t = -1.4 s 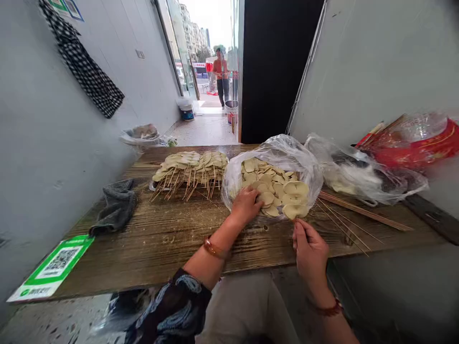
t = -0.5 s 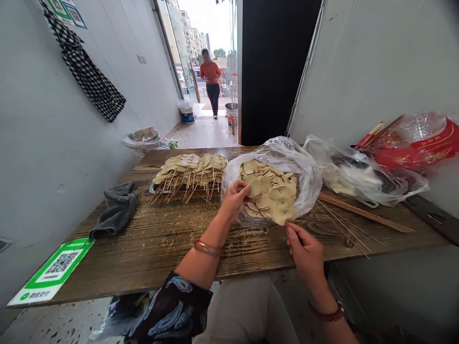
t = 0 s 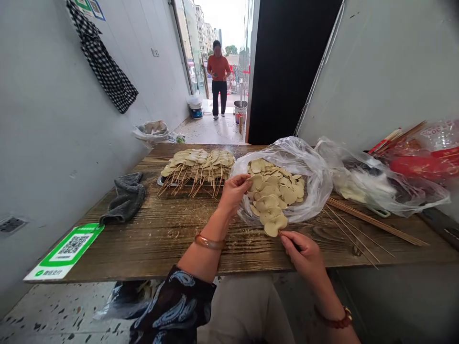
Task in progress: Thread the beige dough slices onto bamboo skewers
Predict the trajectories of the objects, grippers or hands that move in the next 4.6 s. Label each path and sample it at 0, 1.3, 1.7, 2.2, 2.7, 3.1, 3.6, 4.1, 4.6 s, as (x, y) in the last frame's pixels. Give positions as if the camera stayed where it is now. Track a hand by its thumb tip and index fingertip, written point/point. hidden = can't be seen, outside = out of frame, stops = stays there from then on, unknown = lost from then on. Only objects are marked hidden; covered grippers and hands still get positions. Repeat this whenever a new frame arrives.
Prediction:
beige dough slice: (255, 183) (258, 184) (257, 184) (260, 188) (261, 187) (261, 186) (268, 189) stops
left hand: (255, 182)/(252, 179) (260, 186)/(257, 183) (256, 184)/(253, 182) (260, 186)/(257, 185) (260, 185)/(258, 185) (261, 188)/(257, 187) (266, 188)/(265, 189) (268, 190)/(265, 188) (270, 190)/(275, 188)

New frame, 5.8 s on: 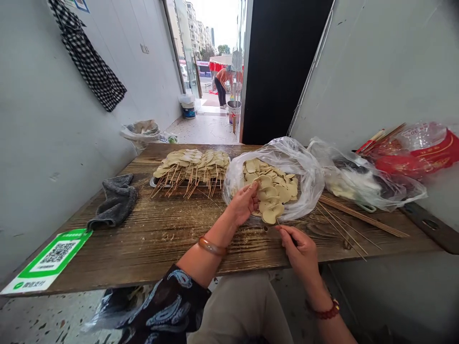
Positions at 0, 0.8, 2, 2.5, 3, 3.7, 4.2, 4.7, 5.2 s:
bamboo skewer with dough slices: (271, 209) (274, 209) (275, 201) (211, 160) (205, 164) (220, 160) stops
bamboo skewer: hidden hidden hidden hidden hidden hidden (325, 207) (348, 209) (292, 215)
beige dough slice: (263, 186) (269, 193) (255, 183) (189, 151) hidden hidden hidden hidden hidden
left hand: (259, 184)/(266, 185) (277, 200)/(278, 195) (245, 183)/(254, 186) (253, 191)/(258, 194) (256, 190)/(260, 193) (261, 185)/(261, 185) (256, 182)/(256, 181) (262, 200)/(262, 198) (260, 199)/(262, 199)
right hand: (283, 232)/(275, 227) (280, 229)/(274, 228) (283, 226)/(281, 223) (208, 171)/(213, 175) (198, 169)/(203, 175) (341, 206)/(337, 210) (328, 210)/(330, 214) (363, 220)/(359, 217) (295, 221)/(289, 218)

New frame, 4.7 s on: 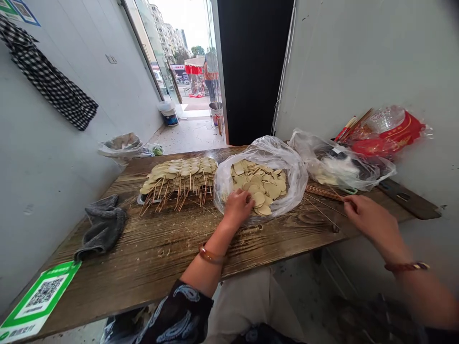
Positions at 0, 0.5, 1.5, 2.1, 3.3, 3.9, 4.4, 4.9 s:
bamboo skewer: (332, 196) (282, 211) (271, 216) (271, 219) (267, 214) stops
left hand: (253, 201)/(253, 199) (251, 200)/(253, 200) (254, 194)/(250, 193) (247, 188)/(249, 193) (255, 195)/(253, 192) (253, 193)/(250, 193) (252, 194)/(250, 194) (256, 195)/(253, 195)
right hand: (345, 204)/(343, 201) (285, 217)/(280, 214) (279, 225)/(272, 219) (278, 227)/(272, 220) (275, 226)/(268, 221) stops

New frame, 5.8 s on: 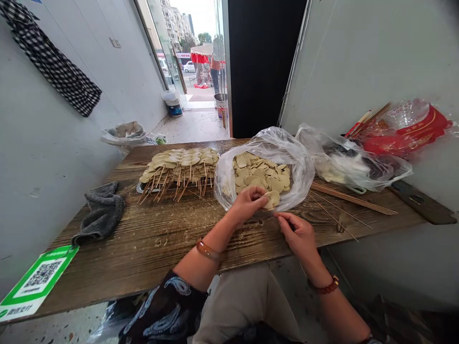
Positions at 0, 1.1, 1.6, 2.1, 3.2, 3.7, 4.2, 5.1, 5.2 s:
bamboo skewer: (276, 216) (288, 219) (286, 218) (278, 216) (267, 215) stops
beige dough slice: (271, 199) (284, 199) (281, 200) (275, 204) (265, 210) stops
left hand: (272, 199)/(268, 199) (257, 194)/(257, 192) (256, 197)/(257, 196) (252, 185)/(249, 183) (247, 184)/(246, 180) (255, 190)/(255, 188) (249, 184)/(246, 184) (253, 185)/(250, 186) (253, 186)/(250, 186)
right hand: (280, 218)/(274, 217) (288, 215)/(283, 211) (287, 215)/(281, 211) (281, 219)/(276, 216) (274, 223)/(268, 222) stops

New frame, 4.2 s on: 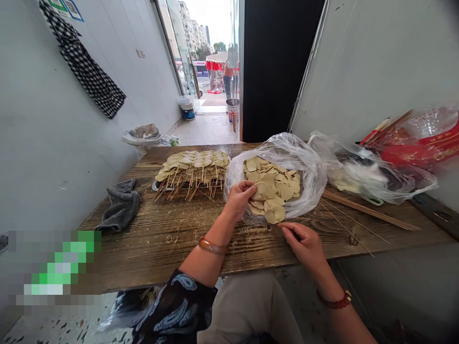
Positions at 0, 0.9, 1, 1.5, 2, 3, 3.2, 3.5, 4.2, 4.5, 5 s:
bamboo skewer: (277, 219) (277, 219) (277, 219) (281, 220) (281, 221) (298, 219) (299, 219) (297, 218) (295, 217) (295, 218) (279, 221)
beige dough slice: (275, 214) (275, 214) (275, 214) (278, 211) (277, 209) (296, 208) (297, 208) (296, 208) (294, 208) (293, 209) (278, 218)
beige dough slice: (261, 190) (266, 191) (266, 191) (274, 197) (270, 194) (293, 195) (294, 195) (292, 196) (290, 196) (289, 197) (272, 205)
left hand: (260, 188)/(256, 188) (263, 189)/(260, 189) (263, 189)/(260, 189) (273, 197)/(269, 196) (273, 195)/(277, 194) (262, 186)/(264, 186) (260, 192)/(262, 190) (257, 197)/(259, 192) (255, 195)/(258, 192) (257, 193)/(257, 193) (254, 184)/(251, 182)
right hand: (284, 229)/(277, 228) (284, 228)/(277, 226) (284, 228)/(277, 226) (287, 225)/(280, 224) (286, 227)/(279, 223) (298, 221)/(293, 218) (300, 221)/(295, 217) (298, 221)/(293, 217) (297, 222)/(292, 218) (296, 223)/(291, 219) (286, 229)/(279, 227)

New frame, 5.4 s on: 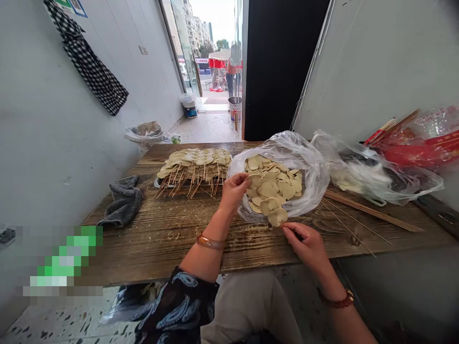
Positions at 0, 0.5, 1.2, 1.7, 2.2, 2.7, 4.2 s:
beige dough slice: (278, 218) (277, 216) (278, 217) (278, 217) (278, 215) (282, 213) (276, 208)
beige dough slice: (255, 181) (257, 180) (256, 183) (261, 187) (263, 187) (269, 191) (268, 189)
left hand: (254, 180)/(252, 179) (256, 183)/(256, 182) (256, 183)/(253, 182) (260, 185)/(257, 185) (260, 186)/(257, 186) (268, 187)/(267, 187) (269, 187)/(271, 186)

